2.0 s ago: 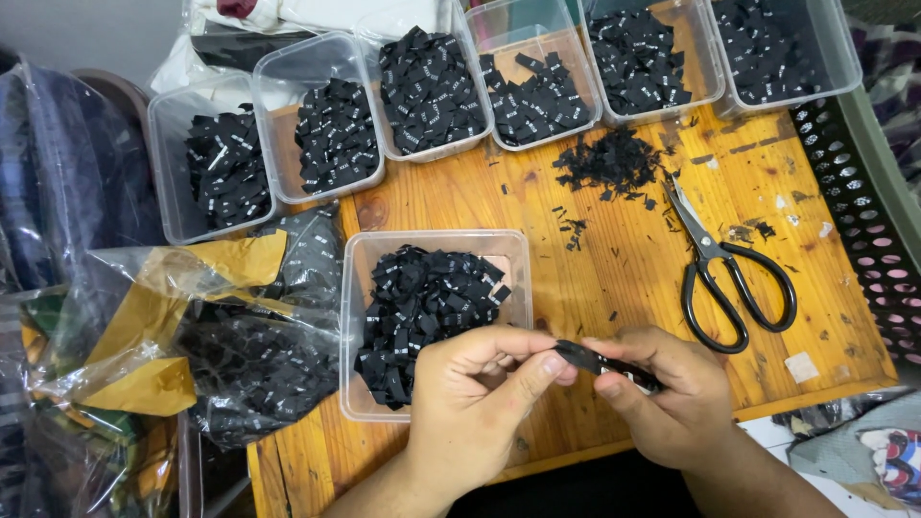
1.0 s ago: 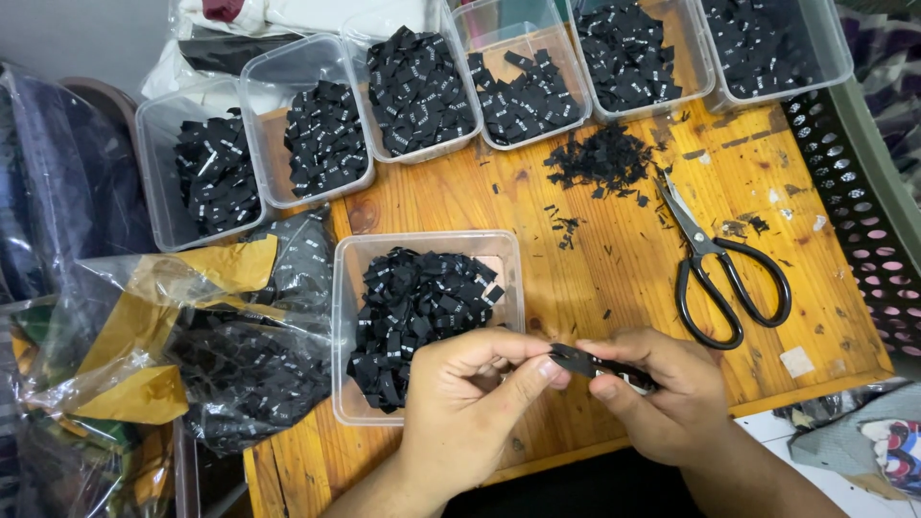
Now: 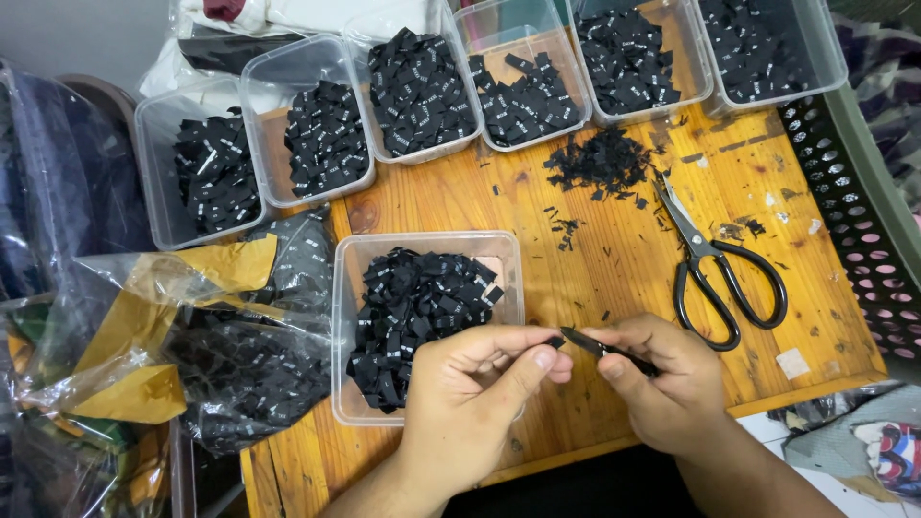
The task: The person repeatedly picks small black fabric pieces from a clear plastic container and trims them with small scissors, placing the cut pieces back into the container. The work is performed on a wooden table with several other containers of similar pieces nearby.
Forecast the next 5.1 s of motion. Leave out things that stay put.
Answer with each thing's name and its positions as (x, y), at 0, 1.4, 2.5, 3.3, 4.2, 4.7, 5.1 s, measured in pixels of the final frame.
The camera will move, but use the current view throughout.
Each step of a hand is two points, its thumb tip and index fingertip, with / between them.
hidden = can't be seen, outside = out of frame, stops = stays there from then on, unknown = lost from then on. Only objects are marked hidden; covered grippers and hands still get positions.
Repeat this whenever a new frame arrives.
small black thread snips: (607, 351) (597, 360) (600, 364) (616, 287) (613, 299) (607, 300) (593, 307)
left hand: (549, 358)/(556, 336) (545, 353)/(556, 343) (553, 357)/(563, 351) (450, 315)/(445, 283) (430, 339)/(442, 351) (425, 325)/(436, 315) (447, 347)/(446, 303)
right hand: (603, 363)/(592, 337) (592, 374)/(586, 342) (593, 379)/(585, 343) (633, 308)/(624, 290) (624, 316)/(615, 304) (619, 325)/(607, 303) (599, 325)/(583, 301)

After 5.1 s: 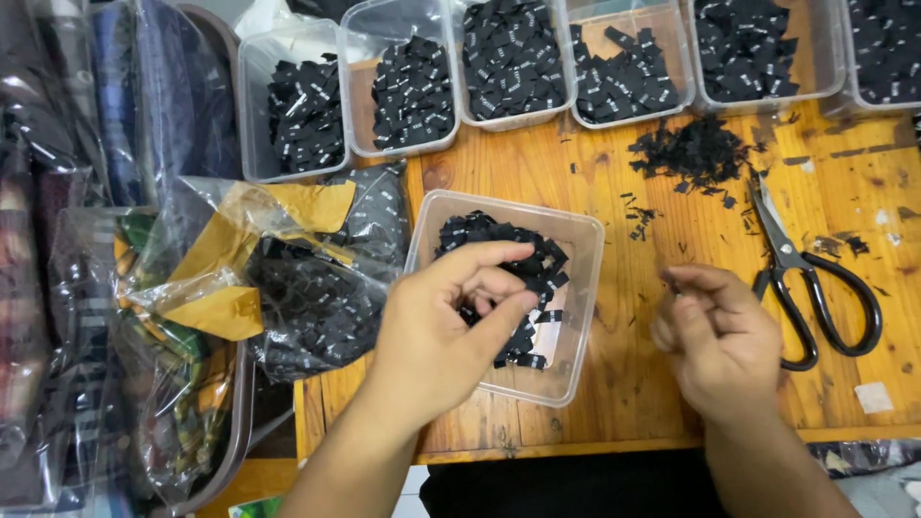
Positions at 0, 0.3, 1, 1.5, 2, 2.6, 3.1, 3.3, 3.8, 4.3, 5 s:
small black thread snips: (673, 288) (669, 329) (675, 294) (661, 313) (605, 330) (609, 332) (610, 334) (611, 335) (611, 334) (614, 336) (620, 340)
small black fabric label: hidden (594, 311) (612, 310) (598, 305) (576, 305) (586, 313) (587, 315) (589, 315) (590, 316) (593, 317) (602, 322)
left hand: (529, 298)/(535, 254) (589, 323)/(591, 272) (543, 309)/(585, 290) (604, 317)/(607, 298) (571, 310)/(577, 306) (582, 323)/(585, 315) (584, 326)/(588, 318) (587, 325)/(591, 317) (587, 325)/(594, 316) (590, 325)/(594, 320) (598, 329)/(603, 327)
right hand: (677, 307)/(663, 281) (628, 332)/(629, 306) (631, 310)/(630, 307) (617, 316)/(618, 307) (618, 355)/(594, 338) (617, 354)/(587, 326) (618, 354)/(592, 333) (617, 354)/(593, 335) (618, 352)/(593, 337) (618, 355)/(593, 343) (624, 355)/(605, 351)

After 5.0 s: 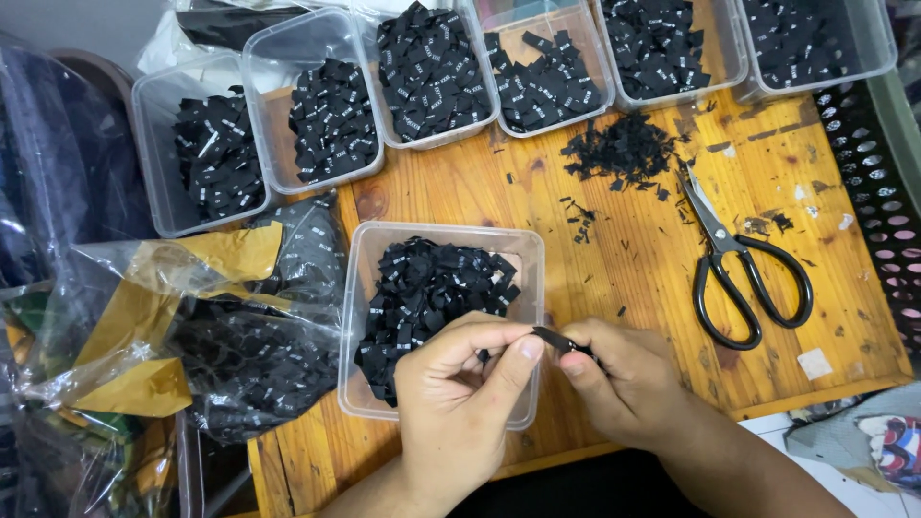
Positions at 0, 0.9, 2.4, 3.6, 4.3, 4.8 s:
small black thread snips: (564, 344) (599, 296) (603, 346) (610, 335) (571, 335) (562, 335)
small black fabric label: hidden hidden (550, 359) (549, 343) (524, 319) (530, 326)
left hand: (535, 341)/(540, 337) (491, 308)/(506, 289) (534, 353)/(558, 308) (556, 350)/(562, 325) (517, 328)/(531, 316) (526, 333)/(530, 327)
right hand: (568, 359)/(552, 355) (611, 320)/(582, 325) (565, 362)/(568, 353) (566, 348)/(571, 344) (583, 359)/(562, 336) (573, 359)/(545, 329)

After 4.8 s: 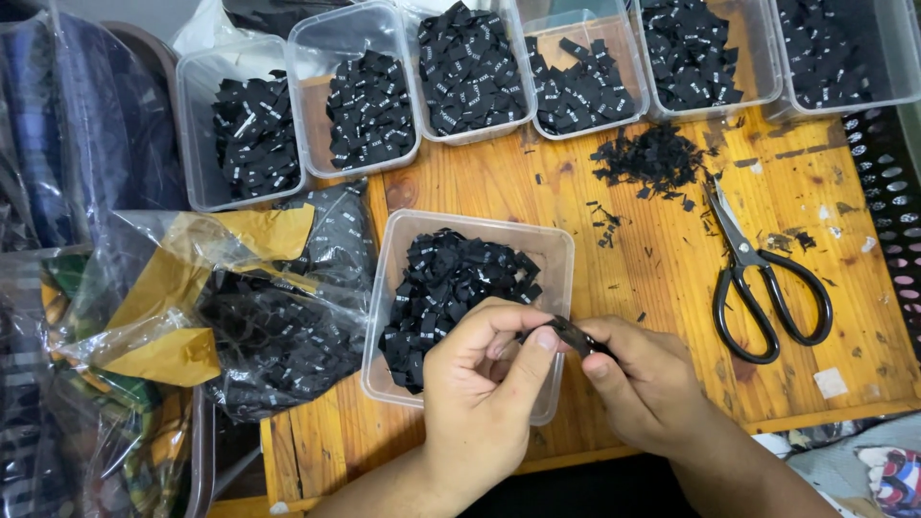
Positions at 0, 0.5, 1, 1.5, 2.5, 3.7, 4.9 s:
small black thread snips: (580, 338) (581, 339) (581, 340) (641, 294) (635, 287) (606, 315) (669, 289)
small black fabric label: hidden hidden hidden hidden hidden (572, 305) (604, 307)
left hand: (549, 332)/(553, 327) (552, 336)/(554, 325) (553, 335)/(557, 330) (555, 333)/(563, 316) (337, 170)/(345, 166) (573, 318)/(592, 230) (596, 325)/(613, 315)
right hand: (591, 363)/(562, 332) (591, 360)/(564, 334) (589, 363)/(566, 341) (660, 301)/(605, 319) (647, 305)/(603, 290) (559, 325)/(576, 291) (634, 306)/(605, 298)

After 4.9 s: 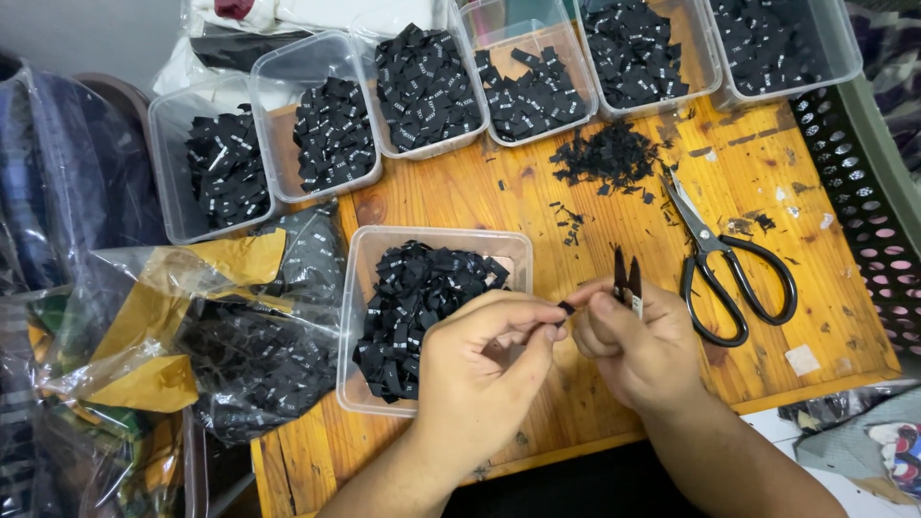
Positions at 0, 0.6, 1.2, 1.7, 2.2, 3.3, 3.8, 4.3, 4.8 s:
small black thread snips: (629, 285) (626, 305) (619, 328) (618, 317) (627, 322) (565, 332) stops
small black fabric label: (566, 308) (560, 314) (566, 324) (562, 323) (565, 322) (539, 320) stops
left hand: (556, 327)/(569, 316) (555, 329)/(555, 314) (554, 326)/(558, 326) (560, 334)/(549, 309) (565, 334)/(568, 316) (536, 324)/(539, 320) stops
right hand: (598, 304)/(570, 299) (578, 317)/(576, 310) (581, 326)/(579, 319) (581, 332)/(577, 318) (585, 328)/(585, 323) (574, 350)/(555, 341) (573, 351)/(556, 346) (571, 348)/(555, 344) (570, 349)/(554, 338)

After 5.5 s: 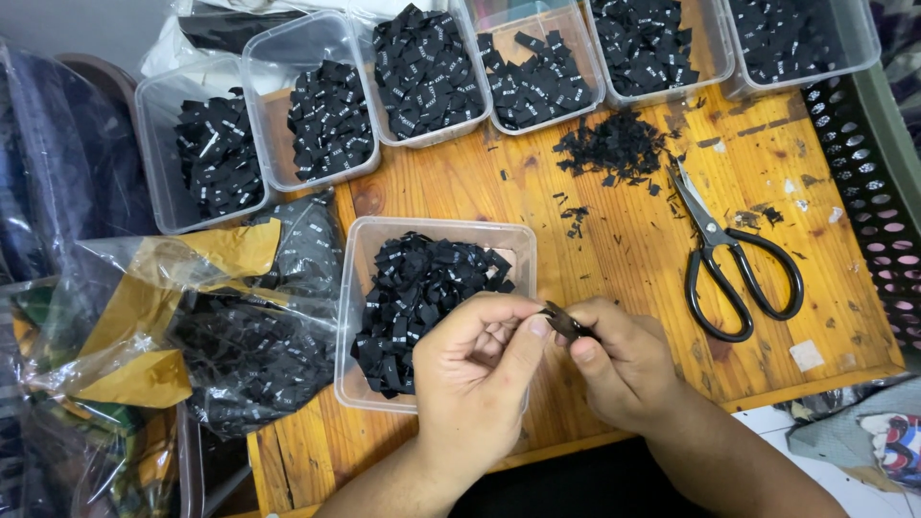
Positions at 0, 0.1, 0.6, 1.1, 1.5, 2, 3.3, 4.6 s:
small black thread snips: (568, 324) (568, 324) (568, 325) (569, 327) (569, 327) (569, 326) (611, 332) (615, 328)
small black fabric label: (545, 312) (545, 313) (547, 315) (546, 316) (546, 316) (548, 316) (564, 324) (572, 344)
left hand: (540, 321)/(543, 313) (541, 323)/(543, 312) (543, 323)/(543, 315) (544, 321)/(545, 317) (542, 323)/(545, 315) (547, 323)/(547, 316) (562, 335)/(566, 315) (573, 353)/(584, 330)
right hand: (579, 346)/(558, 337) (579, 344)/(559, 335) (578, 344)/(559, 335) (580, 341)/(560, 338) (580, 345)/(562, 337) (578, 344)/(558, 332) (578, 354)/(575, 314) (574, 347)/(581, 347)

